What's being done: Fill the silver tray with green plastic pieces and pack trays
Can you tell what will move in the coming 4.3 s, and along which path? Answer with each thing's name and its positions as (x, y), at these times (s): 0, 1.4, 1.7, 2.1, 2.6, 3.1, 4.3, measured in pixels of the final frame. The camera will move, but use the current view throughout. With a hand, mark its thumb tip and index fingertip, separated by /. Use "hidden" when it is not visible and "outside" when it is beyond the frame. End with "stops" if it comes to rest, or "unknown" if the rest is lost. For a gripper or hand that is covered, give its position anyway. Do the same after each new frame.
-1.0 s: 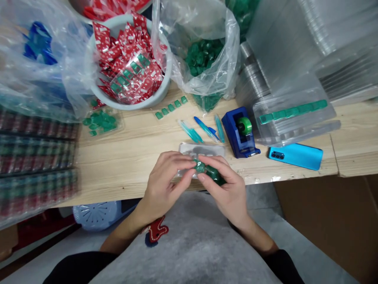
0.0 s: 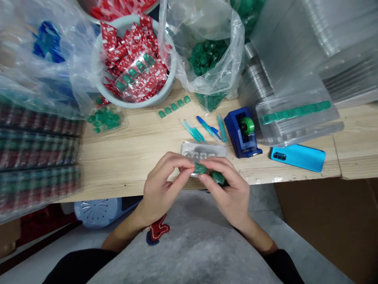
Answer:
green plastic piece: (200, 169) (189, 178) (189, 178) (186, 177) (200, 167) (190, 168) (187, 163)
green plastic piece: (219, 178) (205, 173) (204, 174) (200, 171) (215, 166) (209, 163) (211, 169)
left hand: (190, 168)/(193, 166) (187, 172)/(194, 167) (186, 177)/(188, 175) (180, 168)/(178, 173) (84, 111)/(91, 113) (150, 147)/(155, 134) (180, 159)/(179, 156)
right hand: (199, 174)/(196, 163) (188, 178)/(192, 176) (189, 177)/(191, 177) (187, 174)/(189, 175) (202, 163)/(204, 163) (195, 163)/(195, 163) (194, 164)/(190, 167)

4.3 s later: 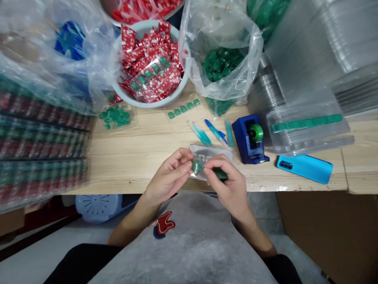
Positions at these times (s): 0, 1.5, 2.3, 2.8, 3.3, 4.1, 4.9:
green plastic piece: (197, 166) (193, 157) hidden hidden hidden (197, 161) (197, 161)
green plastic piece: hidden hidden (215, 164) (204, 164) (204, 172) (199, 173) (203, 157)
green plastic piece: (221, 174) (234, 171) (215, 176) (221, 171) (221, 179) (217, 174) (224, 171)
left hand: (193, 162)/(190, 159) (193, 155)/(198, 154) (213, 168)/(215, 160) (199, 161)/(201, 158) (200, 171)/(202, 166) (197, 169)/(198, 168) (202, 161)/(204, 157)
right hand: (204, 167)/(201, 170) (220, 164)/(220, 170) (231, 149)/(207, 147) (204, 166)/(205, 159) (201, 180)/(208, 162) (203, 172)/(210, 163) (207, 154)/(202, 145)

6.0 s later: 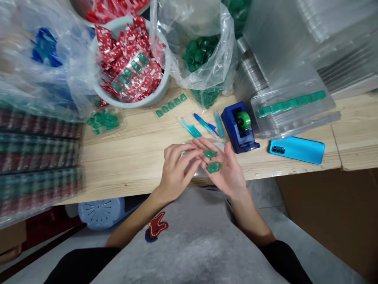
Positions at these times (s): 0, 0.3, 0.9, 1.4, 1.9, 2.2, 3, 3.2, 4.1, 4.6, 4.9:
green plastic piece: (210, 154) (207, 154) (202, 157) (204, 168) (205, 170) (201, 172) (199, 177) (202, 176) (204, 184) (208, 191) (208, 197)
green plastic piece: (213, 167) (211, 171) (221, 166) (223, 168) (220, 171) (216, 173) (214, 175) (218, 174) hidden hidden hidden
left hand: (198, 161)/(201, 153) (203, 159)/(203, 149) (198, 162)/(199, 158) (201, 173)/(201, 172) (200, 174)/(200, 173) (199, 171)/(198, 172) (201, 171)/(196, 174) (202, 172)/(196, 174) (200, 183)/(197, 186) (204, 188)/(200, 190) (205, 192)/(200, 194)
right hand: (225, 137)/(201, 139) (228, 145)/(199, 140) (202, 161)/(198, 151) (206, 168)/(205, 167) (205, 170)/(208, 171) (205, 170)/(207, 173) (202, 173)/(204, 177) (203, 172)/(206, 176) (206, 179)/(199, 180) (210, 182)/(205, 189) (210, 189)/(206, 196)

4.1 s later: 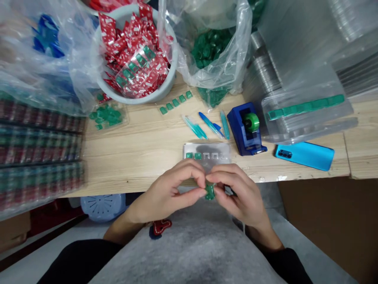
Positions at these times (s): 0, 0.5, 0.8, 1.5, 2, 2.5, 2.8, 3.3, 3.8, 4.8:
green plastic piece: (210, 191) (214, 198) (213, 205) (217, 194) (211, 193) (197, 173) (202, 173) (199, 180) (199, 181) (190, 172)
left hand: (205, 189)/(203, 192) (209, 194)/(206, 197) (210, 199)/(206, 201) (208, 199)/(213, 189) (197, 188)/(204, 195) (185, 179)/(199, 180) (192, 173)/(201, 172) (187, 176)/(189, 184) (190, 176)/(192, 184) (181, 174)/(191, 167)
right hand: (212, 185)/(205, 186) (215, 188)/(211, 196) (216, 195)/(212, 204) (224, 202)/(214, 205) (227, 171)/(219, 171) (206, 176)/(196, 177) (209, 170)/(203, 179) (209, 176)/(211, 187) (204, 176)/(202, 186) (198, 163)/(199, 171)

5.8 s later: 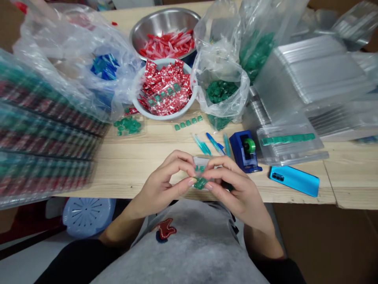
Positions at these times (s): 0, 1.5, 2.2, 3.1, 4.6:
green plastic piece: (200, 183) (203, 164) (208, 169) (205, 169) (208, 168)
left hand: (195, 180)/(196, 180) (199, 160)/(202, 163) (197, 174)/(200, 171) (202, 172)/(204, 166) (203, 170)/(203, 165)
right hand: (206, 183)/(197, 181) (206, 173)/(205, 160) (209, 172)/(210, 167) (209, 171)/(206, 167) (214, 165)/(209, 166)

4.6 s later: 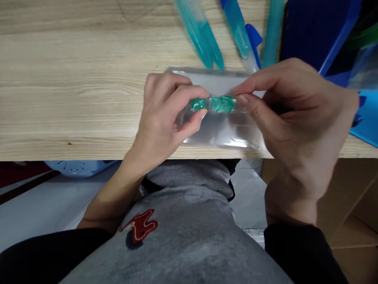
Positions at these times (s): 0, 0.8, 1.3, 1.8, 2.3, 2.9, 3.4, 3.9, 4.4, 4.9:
green plastic piece: (223, 104) (201, 104) (224, 108) (232, 107) (217, 88) (261, 137) (259, 135) (243, 156) (207, 131) outside
green plastic piece: hidden hidden hidden hidden hidden (316, 157) (317, 161) (300, 166) (282, 160) (264, 154)
left hand: (207, 110)/(208, 97) (201, 115)/(215, 82) (231, 116)/(234, 107) (227, 110)/(236, 98) (221, 68)/(222, 73) unknown
right hand: (241, 94)/(226, 96) (211, 112)/(201, 112) (257, 110)/(251, 95) (254, 115)/(243, 101) (265, 116)/(259, 102) (265, 132)/(264, 145) (265, 136)/(272, 119) (249, 154)/(276, 125) (258, 135)/(266, 131) unknown

